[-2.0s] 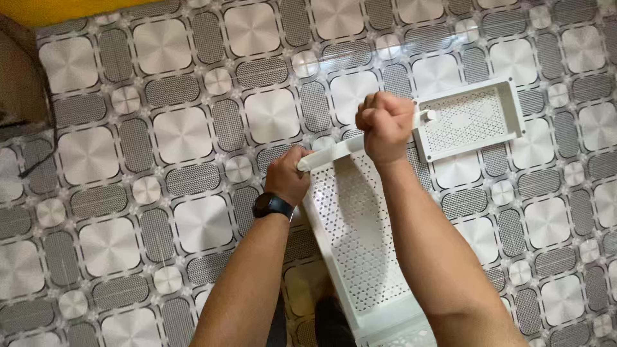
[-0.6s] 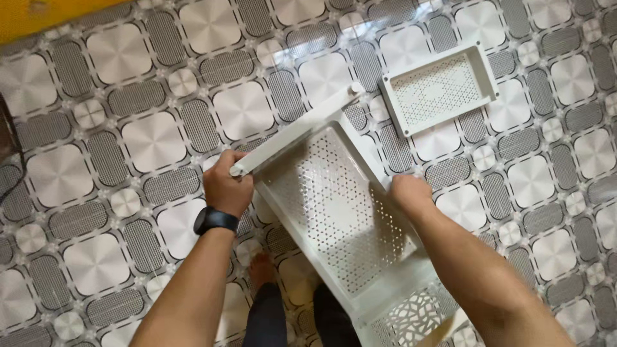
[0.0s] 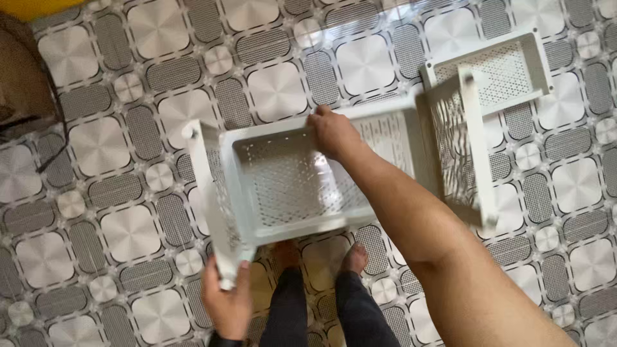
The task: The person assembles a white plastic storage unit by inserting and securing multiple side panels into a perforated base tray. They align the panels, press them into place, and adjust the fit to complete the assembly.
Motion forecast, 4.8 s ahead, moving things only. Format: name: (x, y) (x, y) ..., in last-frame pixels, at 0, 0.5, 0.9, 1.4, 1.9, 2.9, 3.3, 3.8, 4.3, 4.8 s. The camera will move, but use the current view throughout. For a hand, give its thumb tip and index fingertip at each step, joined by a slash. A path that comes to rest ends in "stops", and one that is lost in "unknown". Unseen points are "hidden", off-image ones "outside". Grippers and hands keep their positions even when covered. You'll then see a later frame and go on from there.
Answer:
white plastic storage rack with side panels: (328, 178) (351, 161) (363, 153) (364, 141) (379, 145) (374, 148) (365, 148) (344, 144) (345, 147) (356, 140)
left hand: (244, 263)/(220, 250) (339, 323)/(305, 278) (324, 277)/(326, 252) (346, 250)/(335, 236) (431, 238)/(437, 229) (354, 235)/(347, 234) (349, 238)/(343, 240) (341, 239)/(342, 233) (349, 235)/(349, 233) (335, 230)/(335, 225)
right hand: (318, 133)/(313, 124) (416, 216)/(417, 209) (402, 265)/(387, 267) (405, 228)/(398, 231) (455, 221)/(442, 221) (452, 225)/(443, 235) (448, 229)/(441, 236) (490, 299)/(454, 283) (417, 238)/(401, 243) (381, 235)/(364, 243)

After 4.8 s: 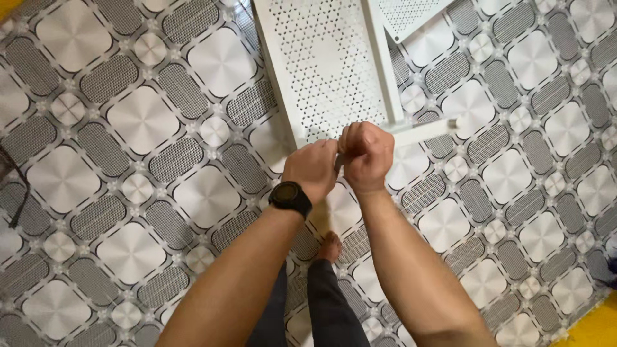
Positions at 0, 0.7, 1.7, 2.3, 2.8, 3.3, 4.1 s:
white plastic storage rack with side panels: (326, 63) (334, 65) (353, 64) (357, 52) (356, 53) (351, 57) (350, 60)
left hand: (335, 160)/(334, 156) (322, 169)/(324, 159) (342, 202)/(314, 170) (349, 158)/(340, 141) (349, 157)/(340, 145) (345, 164)/(331, 153) (343, 163)/(328, 153)
right hand: (375, 133)/(364, 152) (392, 132)/(383, 149) (393, 125)/(392, 141) (347, 159)/(361, 159) (363, 144)/(365, 155) (401, 120)/(401, 136) (420, 115)/(421, 131)

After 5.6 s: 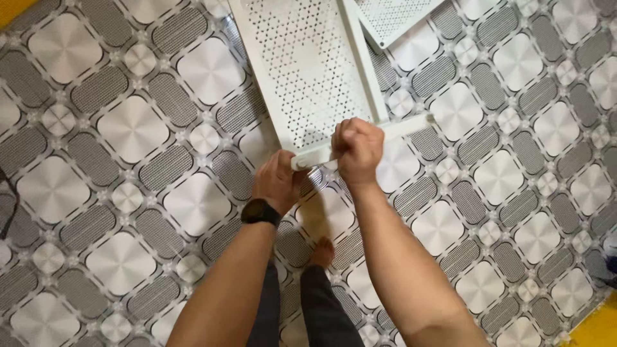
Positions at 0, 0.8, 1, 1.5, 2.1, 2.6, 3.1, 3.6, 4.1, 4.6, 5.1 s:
white plastic storage rack with side panels: (307, 66) (302, 60) (308, 58) (302, 59) (300, 63) (307, 62) (306, 61) (305, 59) (285, 77) (285, 68) (287, 72)
left hand: (307, 170)/(293, 161) (334, 162)/(316, 157) (334, 163)/(316, 157) (339, 161)/(326, 159) (325, 169)/(312, 162) (319, 167)/(314, 161) (316, 169)/(308, 159) (315, 163)/(304, 157) (206, 169)/(191, 155) (303, 183)/(300, 185) (302, 183)/(300, 183)
right hand: (352, 130)/(356, 146) (442, 129)/(453, 67) (425, 130)/(441, 60) (393, 141)/(412, 68) (364, 144)/(380, 70) (384, 153)/(400, 75) (432, 114)/(449, 56) (422, 132)/(414, 117) (340, 166)/(325, 172) (314, 163)/(291, 169) (309, 171)/(309, 170)

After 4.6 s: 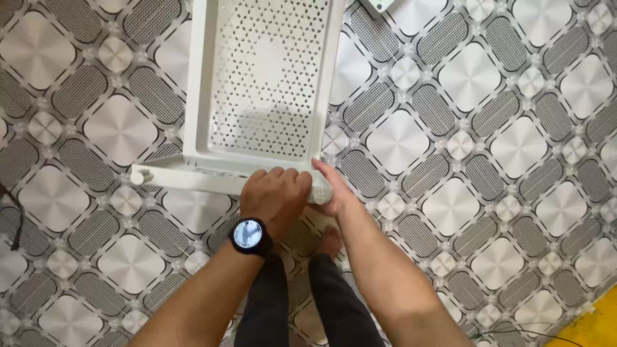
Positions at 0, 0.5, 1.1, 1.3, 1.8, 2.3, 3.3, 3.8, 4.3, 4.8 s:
white plastic storage rack with side panels: (266, 67) (269, 71) (265, 78) (274, 76) (285, 81) (283, 79) (283, 72) (271, 78) (302, 91) (295, 89)
left hand: (301, 185)/(297, 188) (300, 185)/(297, 185) (203, 154)/(189, 157) (215, 160)/(205, 168) (307, 212)/(294, 173) (376, 215)/(358, 180) (343, 231)/(340, 178) (309, 207)/(318, 192) (337, 219)/(319, 193) (327, 195)/(321, 197)
right hand: (314, 159)/(292, 168) (311, 166)/(313, 165) (311, 156)/(298, 160) (316, 153)/(302, 154) (387, 139)/(368, 137) (345, 169)/(318, 168) (334, 147)/(308, 147) (388, 158)/(366, 153) (409, 155)/(399, 169) (403, 155)/(397, 169)

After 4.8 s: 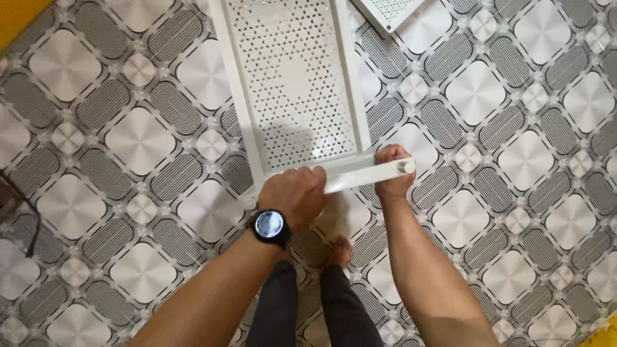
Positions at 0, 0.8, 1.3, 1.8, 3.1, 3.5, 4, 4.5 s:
white plastic storage rack with side panels: (292, 77) (282, 76) (273, 76) (257, 79) (266, 64) (275, 68) (292, 53) (303, 32)
left hand: (317, 182)/(311, 184) (323, 162)/(325, 163) (322, 161)/(314, 166) (272, 173)/(267, 175) (280, 166)/(277, 170) (282, 167)/(278, 173) (359, 148)/(364, 132) (398, 131)/(398, 123)
right hand: (397, 149)/(391, 163) (324, 120)/(330, 116) (339, 115)/(339, 96) (290, 145)/(299, 145) (306, 168)/(304, 162) (303, 166)/(299, 158) (425, 126)/(399, 123) (387, 125)/(372, 129)

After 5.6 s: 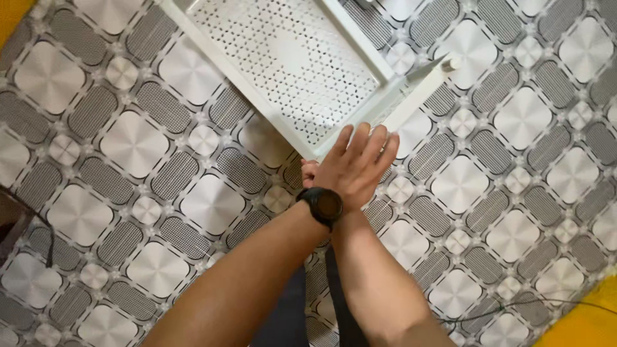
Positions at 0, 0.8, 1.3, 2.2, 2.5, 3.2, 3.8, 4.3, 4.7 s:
white plastic storage rack with side panels: (289, 58) (288, 53) (289, 42) outside outside stops
left hand: (370, 164)/(393, 134) (365, 159)/(385, 133) (356, 149)/(373, 109) (328, 110)/(332, 63) (398, 120)/(375, 73) (383, 51)/(370, 12) (363, 40)/(347, 9) (378, 7)/(344, 1) outside/(354, 15)
right hand: (329, 155)/(312, 153) (330, 155)/(321, 150) (460, 51)/(438, 47) (393, 65)/(375, 64) (355, 82)/(351, 79) (393, 53)/(403, 41) (384, 25)/outside (424, 9)/(429, 0) (474, 43)/(475, 24)

